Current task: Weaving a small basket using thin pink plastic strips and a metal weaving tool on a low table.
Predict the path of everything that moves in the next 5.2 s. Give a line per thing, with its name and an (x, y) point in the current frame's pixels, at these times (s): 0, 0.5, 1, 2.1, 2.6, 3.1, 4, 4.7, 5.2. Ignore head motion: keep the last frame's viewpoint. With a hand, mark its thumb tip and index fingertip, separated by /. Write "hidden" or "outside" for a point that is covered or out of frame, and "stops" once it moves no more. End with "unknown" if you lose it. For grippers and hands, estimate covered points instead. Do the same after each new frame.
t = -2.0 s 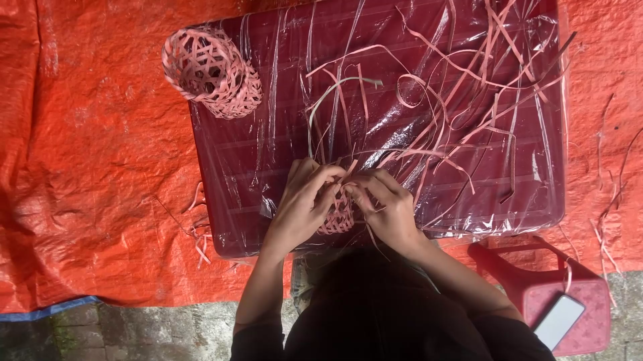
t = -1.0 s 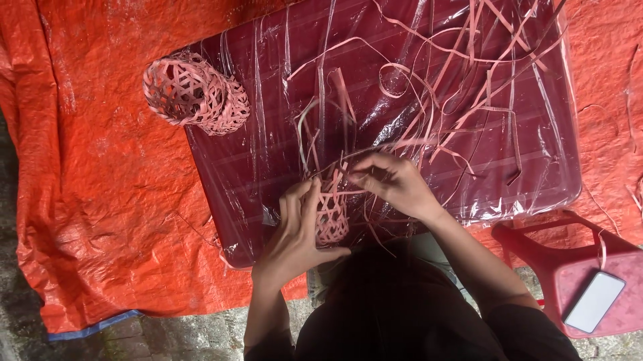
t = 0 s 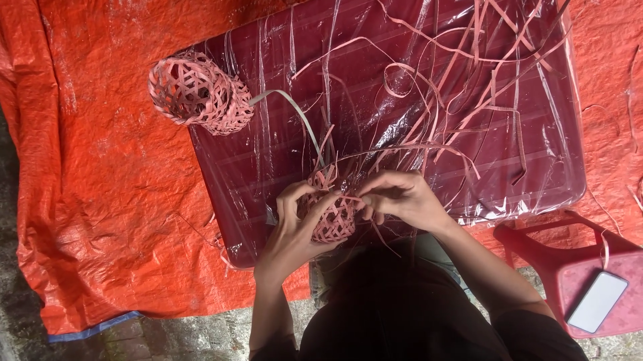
unfinished pink woven basket: (332, 213) (330, 215) (330, 211) (339, 211) (337, 211) (342, 203) (344, 207) stops
left hand: (340, 243)/(338, 194) (341, 244)/(337, 195) (343, 240)/(335, 189) (345, 245)/(351, 201) (343, 241)/(344, 195) (360, 229)/(326, 186) (366, 230)/(353, 189) (365, 231)/(353, 189) (364, 227)/(349, 184)
right hand: (369, 207)/(361, 200) (386, 192)/(365, 204) (374, 242)/(355, 194) (355, 188)/(353, 194) (356, 188)/(352, 185) (366, 189)/(364, 182) (360, 170)/(357, 168) (395, 186)/(386, 184) (386, 207)/(378, 202)

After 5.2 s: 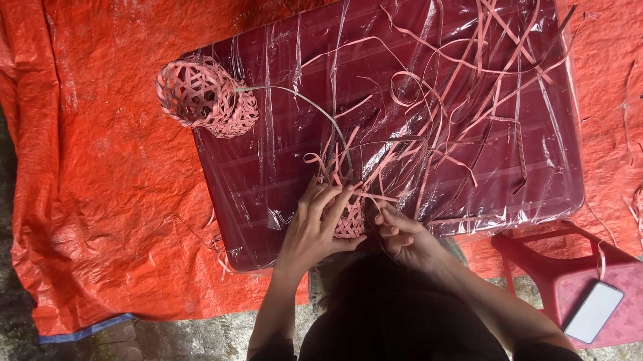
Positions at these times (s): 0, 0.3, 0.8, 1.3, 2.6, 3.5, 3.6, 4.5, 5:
unfinished pink woven basket: (347, 212) (349, 211) (348, 212) (346, 213) (335, 170) (339, 159) (342, 160) (333, 161) (339, 160)
left hand: (365, 232)/(351, 188) (366, 230)/(356, 188) (374, 246)/(351, 180) (341, 207)/(355, 197) (358, 196)/(292, 139) (345, 192)/(330, 137) (338, 171)/(344, 137) (346, 200)/(322, 135) (345, 203)/(322, 139)
right hand: (386, 212)/(378, 207) (383, 215)/(377, 202) (363, 189)/(360, 183) (362, 198)/(360, 190) (348, 211)/(349, 139) (360, 193)/(350, 143) (361, 194)/(351, 140) (442, 106)/(447, 93) (425, 133)/(451, 150)

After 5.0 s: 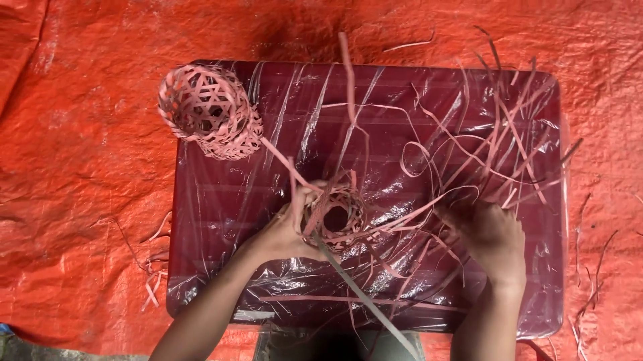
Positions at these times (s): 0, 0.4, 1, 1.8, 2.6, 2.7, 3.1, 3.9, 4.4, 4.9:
unfinished pink woven basket: (335, 216) (335, 212) (332, 214) (328, 228) (322, 212) (320, 210) (315, 209) (319, 226) (330, 234) (329, 232)
long pink plastic strip: hidden (455, 190) (400, 131) (425, 107) (406, 190) (404, 180) (398, 179) (447, 151) (459, 172) (467, 185)
left hand: (330, 265)/(323, 187) (329, 261)/(320, 193) (318, 268)/(305, 181) (324, 233)/(318, 195) (332, 250)/(309, 188) (330, 245)/(304, 187) (330, 244)/(301, 186) (290, 232)/(314, 202) (298, 234)/(322, 213) (300, 228)/(324, 215)
right hand: (432, 213)/(455, 238) (448, 207)/(438, 217) (389, 214)/(388, 203) (412, 253)/(415, 230) (422, 210)/(427, 195) (414, 210)/(416, 200) (410, 212)/(411, 199) (425, 225)/(436, 198) (438, 231)/(441, 220) (420, 234)/(420, 230)

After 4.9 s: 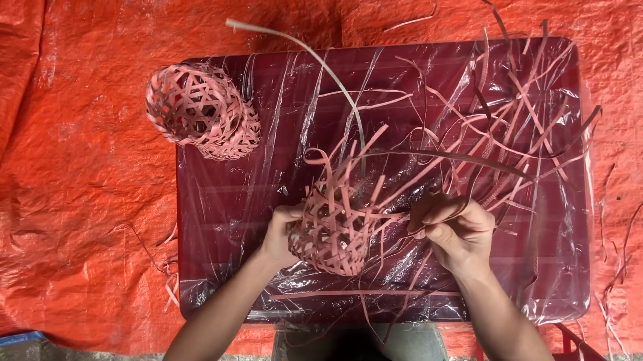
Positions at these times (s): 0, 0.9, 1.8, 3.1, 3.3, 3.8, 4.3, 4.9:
unfinished pink woven basket: (335, 227) (334, 230) (342, 225) (351, 239) (348, 238) (342, 236) (339, 230) (340, 237)
long pink plastic strip: (475, 170) (454, 202) (498, 234) (500, 190) (494, 197) (495, 196) (484, 188) (475, 193)
left hand: (304, 225)/(329, 210) (298, 216)/(313, 212) (321, 242)/(328, 179) (343, 259)/(342, 185) (342, 257)/(342, 186) (337, 260)/(336, 185) (337, 253)/(331, 181) (342, 260)/(328, 181)
right hand: (427, 227)/(426, 222) (417, 215)/(419, 210) (438, 242)/(434, 237) (400, 232)/(392, 230) (397, 232)/(389, 230) (397, 238)/(388, 234) (396, 233)/(390, 229) (403, 238)/(400, 237)

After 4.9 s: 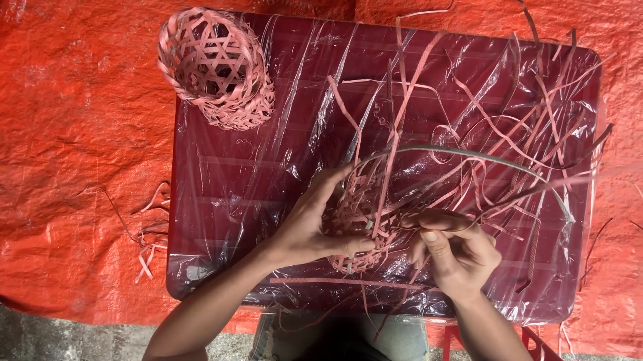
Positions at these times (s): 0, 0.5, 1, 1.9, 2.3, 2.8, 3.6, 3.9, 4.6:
unfinished pink woven basket: (362, 227) (356, 219) (359, 216) (367, 204) (361, 200) stops
long pink plastic strip: (517, 197) (507, 142) (505, 140) (513, 123) (507, 125) (514, 158) (506, 149) (499, 124) (492, 129)
left hand: (364, 252)/(352, 166) (363, 257)/(347, 169) (370, 258)/(346, 168) (377, 242)/(345, 162) (371, 242)/(344, 165) (372, 241)/(341, 161) (376, 241)/(342, 148) (371, 236)/(339, 147) (374, 234)/(342, 143)
right hand: (430, 235)/(427, 233) (408, 234)/(407, 226) (392, 235)/(391, 229) (407, 224)/(406, 215) (408, 222)/(405, 216) (409, 227)/(405, 219) (406, 224)/(396, 218) (390, 238)/(394, 210) (389, 229)/(401, 208)

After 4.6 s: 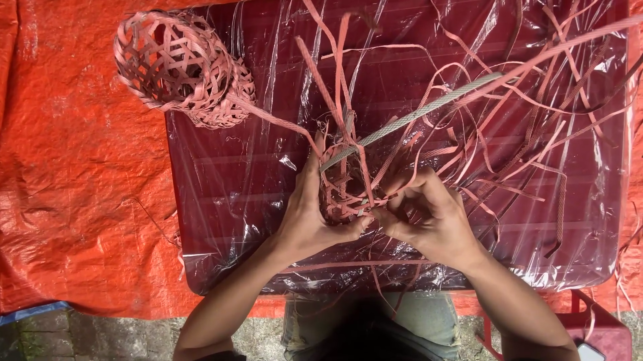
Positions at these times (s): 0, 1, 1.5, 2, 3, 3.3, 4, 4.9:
unfinished pink woven basket: (348, 191) (347, 191) (347, 202) (339, 205) (344, 200) (347, 198) (345, 197) (339, 195)
long pink plastic strip: (482, 92) (464, 86) (427, 64) (438, 110) (412, 71) (404, 74) (397, 178) (381, 169)
left hand: (366, 225)/(317, 135) (364, 225)/(315, 136) (358, 230)/(319, 141) (354, 238)/(318, 147) (361, 238)/(309, 154) (363, 235)/(316, 156) (360, 236)/(311, 159) (355, 227)/(301, 158)
right hand: (383, 216)/(391, 194) (389, 214)/(386, 190) (392, 222)/(385, 218) (374, 225)/(375, 221) (390, 225)/(382, 224) (375, 230)/(382, 222) (374, 220)/(383, 218) (374, 220)/(377, 211)

